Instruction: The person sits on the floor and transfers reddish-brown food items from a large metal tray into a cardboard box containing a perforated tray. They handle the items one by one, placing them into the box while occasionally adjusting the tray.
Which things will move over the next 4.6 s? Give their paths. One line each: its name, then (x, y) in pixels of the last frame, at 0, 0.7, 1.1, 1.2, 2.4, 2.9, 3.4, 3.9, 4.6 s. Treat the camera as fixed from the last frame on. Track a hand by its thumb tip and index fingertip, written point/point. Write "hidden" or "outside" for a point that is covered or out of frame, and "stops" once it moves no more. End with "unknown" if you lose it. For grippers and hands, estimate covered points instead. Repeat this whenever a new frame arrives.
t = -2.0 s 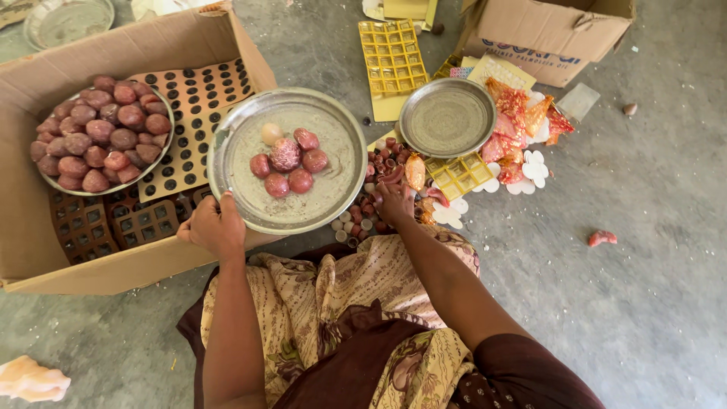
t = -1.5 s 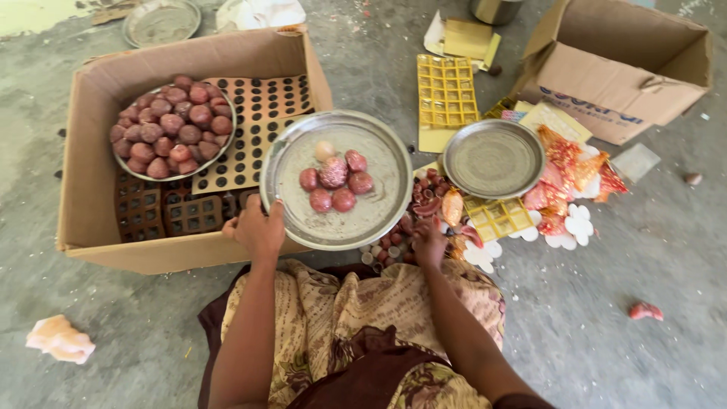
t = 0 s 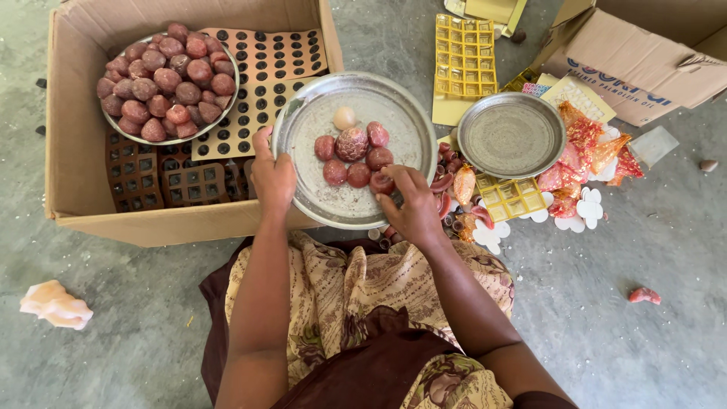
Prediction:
large round steel plate: (354, 151) (351, 148) (350, 150) (346, 150) (348, 147) (351, 149) (347, 148) (345, 150) (340, 149)
reddish-brown ball: hidden hidden hidden hidden (460, 171) (405, 164) (398, 161) (397, 163) (393, 164)
right hand: (381, 193)/(385, 173) (380, 185)/(383, 171) (400, 183)/(396, 169) (440, 174)/(438, 160) (466, 187)/(466, 160) (412, 179)/(403, 159) (400, 179)/(398, 147) (483, 206)/(489, 195) (468, 214)/(470, 206)

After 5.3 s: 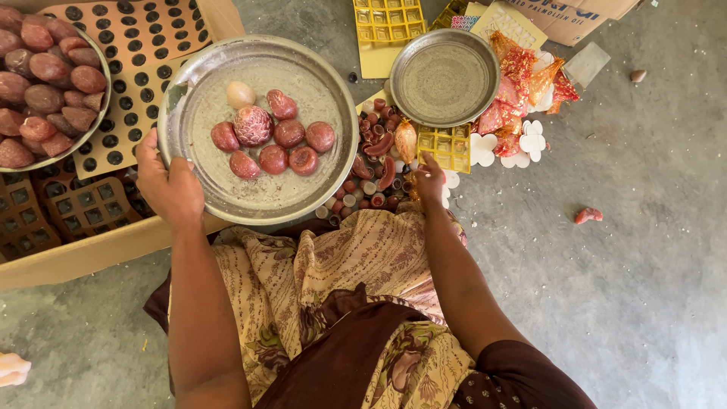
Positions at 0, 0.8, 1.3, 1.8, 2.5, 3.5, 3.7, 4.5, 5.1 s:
orange shell-shaped mold: (406, 141) (435, 158) (459, 164) (485, 161) stops
left hand: (176, 161)/(159, 130) (168, 155)/(152, 125) (169, 154)/(152, 125) (173, 154)/(155, 125) (178, 159)/(160, 130) (179, 150)/(158, 118) stops
right hand: (416, 173)/(424, 152) (463, 162)/(451, 150) (483, 166)/(460, 151) (417, 153)/(419, 142) (376, 128)/(384, 111) (371, 157)/(366, 139) (385, 160)/(382, 145) (367, 168)/(375, 157) (406, 163)/(403, 164)

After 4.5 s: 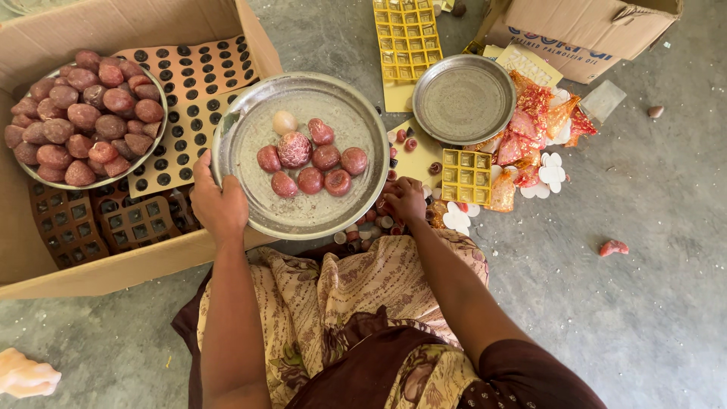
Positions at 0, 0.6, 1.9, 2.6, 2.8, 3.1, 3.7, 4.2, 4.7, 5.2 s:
small reddish-brown ball: hidden hidden hidden hidden hidden (346, 97) (343, 113) (334, 116) (326, 114) hidden
right hand: (386, 196)/(394, 186) (424, 191)/(421, 192) (434, 156)/(433, 149) (341, 118)/(346, 121) (353, 125)/(346, 123) (351, 106)/(332, 82) (366, 138)/(338, 100) (369, 163)/(321, 109) (373, 137)/(350, 92) (289, 110)/(276, 92)

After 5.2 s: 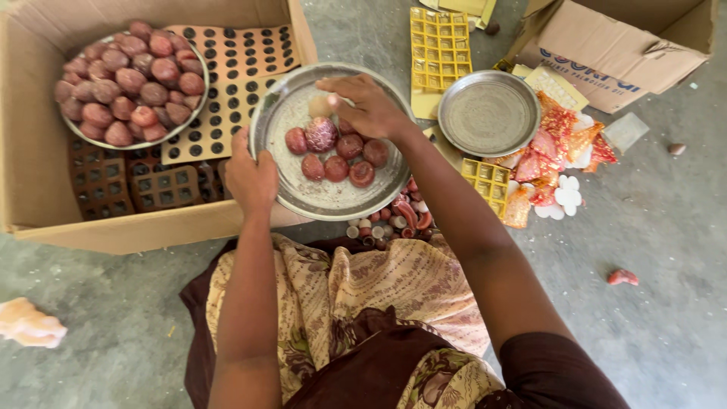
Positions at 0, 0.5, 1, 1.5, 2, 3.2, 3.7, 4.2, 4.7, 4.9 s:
left hand: (261, 154)/(246, 126) (262, 154)/(247, 127) (281, 153)/(247, 128) (265, 152)/(243, 118) (306, 158)/(286, 135) (269, 149)/(264, 137) (269, 148)/(264, 136) (273, 147)/(268, 137) (278, 145)/(274, 136) (273, 147)/(268, 132)
right hand: (330, 101)/(319, 83) (321, 88)/(335, 101) (330, 93)/(352, 112) (446, 112)/(447, 126) (426, 208)/(427, 201) (427, 190)/(436, 177) (409, 192)/(415, 171) (408, 182)/(414, 168) (476, 173)/(461, 178) (473, 181)/(468, 170)

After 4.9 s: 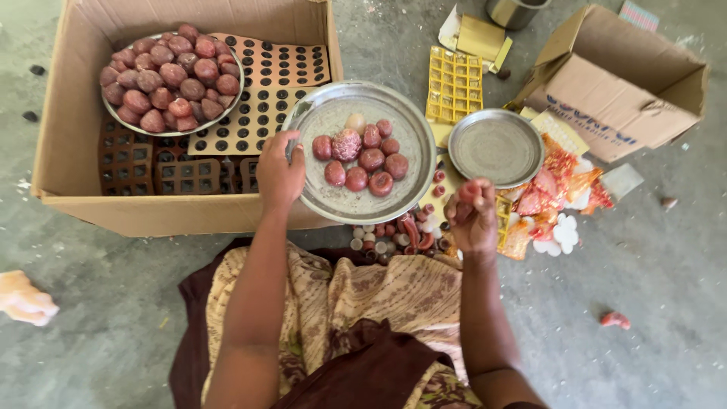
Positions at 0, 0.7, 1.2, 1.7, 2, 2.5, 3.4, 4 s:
small reddish-brown ball: (470, 190) (389, 150) (341, 127) (340, 128) (335, 126) stops
left hand: (297, 148)/(294, 134) (292, 145)/(285, 121) (293, 145)/(290, 126) (293, 146)/(291, 130) (292, 150)/(290, 130) (291, 148)/(289, 130) (284, 149)/(285, 137) (286, 147)/(290, 139)
right hand: (479, 198)/(475, 188) (331, 123)/(334, 106) (336, 128)/(338, 119) (337, 129)/(335, 119) (367, 93)/(356, 80) (382, 112)/(376, 108) (379, 200)/(378, 199) (379, 189)/(374, 188)

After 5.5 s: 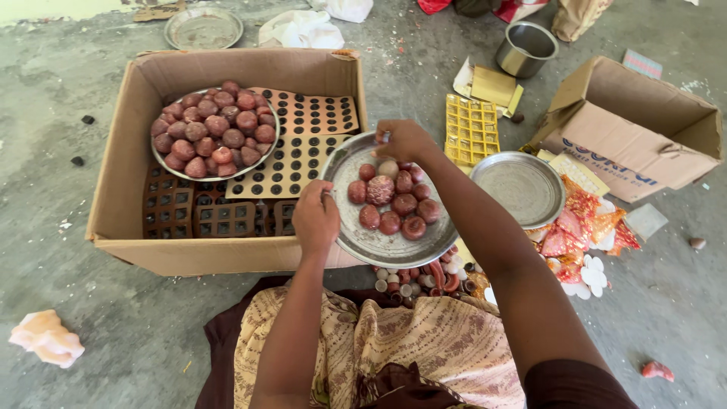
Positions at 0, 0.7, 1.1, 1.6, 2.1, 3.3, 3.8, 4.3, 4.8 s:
right hand: (375, 155)/(383, 142) (390, 158)/(388, 148) (387, 146)/(374, 137) (373, 163)/(361, 155) (365, 160)/(367, 155) (459, 223)/(462, 217) (433, 258)/(433, 242) (437, 257)/(433, 247) (437, 259)/(436, 251)

